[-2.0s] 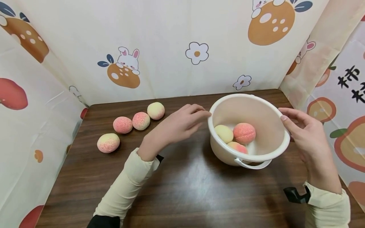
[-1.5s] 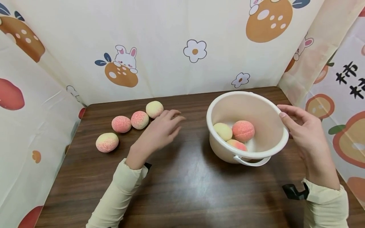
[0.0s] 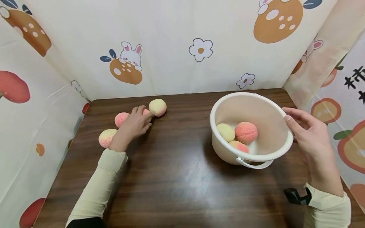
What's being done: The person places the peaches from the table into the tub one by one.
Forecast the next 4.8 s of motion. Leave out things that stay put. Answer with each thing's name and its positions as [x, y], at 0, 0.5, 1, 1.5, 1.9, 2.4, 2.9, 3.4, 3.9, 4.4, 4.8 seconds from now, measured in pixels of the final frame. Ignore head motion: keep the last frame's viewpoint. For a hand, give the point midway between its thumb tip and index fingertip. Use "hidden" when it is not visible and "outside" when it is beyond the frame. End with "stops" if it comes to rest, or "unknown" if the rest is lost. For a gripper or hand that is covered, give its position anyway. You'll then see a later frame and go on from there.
pink and yellow speckled peach: [143, 117] [143, 117] [144, 117] [148, 115] [155, 110] [169, 107] [183, 105] [203, 105] [229, 108] [238, 114] [237, 118]
left hand: [150, 119] [148, 119] [149, 120] [153, 117] [162, 113] [173, 109] [188, 106] [209, 107] [236, 109] [242, 119] [239, 121]

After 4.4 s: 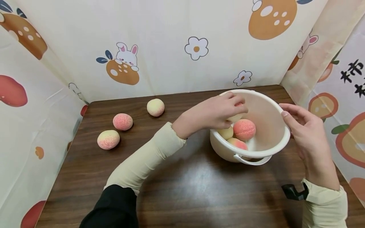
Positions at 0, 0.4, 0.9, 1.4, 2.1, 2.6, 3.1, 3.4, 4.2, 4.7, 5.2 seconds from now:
left hand: [239, 116] [236, 118] [239, 122] [240, 122] [243, 124] [244, 116] [227, 101] [206, 95] [165, 91] [160, 96] [162, 102]

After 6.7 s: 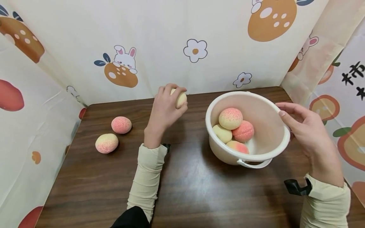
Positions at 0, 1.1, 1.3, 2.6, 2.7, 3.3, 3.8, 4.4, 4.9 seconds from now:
pale yellow peach: [177, 99] [221, 108] [226, 110] [230, 136] [230, 136] [229, 137] stops
left hand: [185, 97] [231, 109] [237, 114] [237, 144] [237, 144] [238, 143] [243, 134] [224, 118] [198, 108]

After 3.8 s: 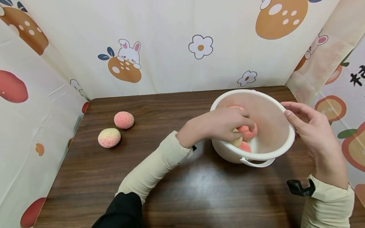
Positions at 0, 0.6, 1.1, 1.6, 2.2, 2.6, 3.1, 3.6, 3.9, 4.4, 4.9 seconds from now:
pink peach: [124, 120] [124, 120] [124, 120] [124, 120] [124, 120] [124, 120] [125, 120] [126, 120] [125, 120] [135, 113] [150, 108]
left hand: [247, 133] [228, 116] [202, 105] [169, 95] [133, 98] [123, 106] [127, 112] [129, 113] [129, 113] [139, 107] [156, 101]

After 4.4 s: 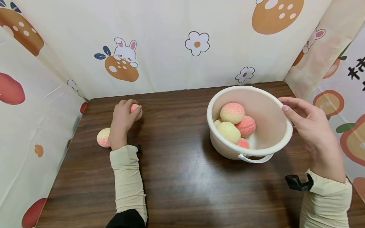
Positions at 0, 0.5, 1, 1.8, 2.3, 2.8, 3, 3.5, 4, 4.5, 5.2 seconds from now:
pink peach: [133, 112] [147, 106] [162, 102] [194, 98] [217, 98] [243, 117] [248, 122] [253, 131] [253, 133] [254, 133] [258, 134]
left hand: [137, 106] [154, 100] [171, 98] [204, 99] [229, 100] [253, 118] [256, 123] [265, 131] [262, 137] [262, 135] [263, 134]

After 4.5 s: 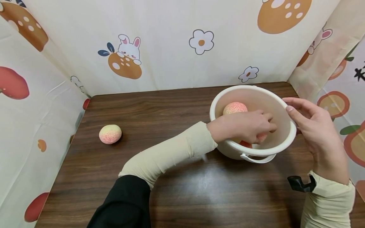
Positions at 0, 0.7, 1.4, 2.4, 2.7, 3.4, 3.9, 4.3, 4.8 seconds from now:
left hand: [265, 136] [266, 134] [254, 125] [196, 115] [170, 107] [129, 108] [114, 118] [115, 123] [115, 126]

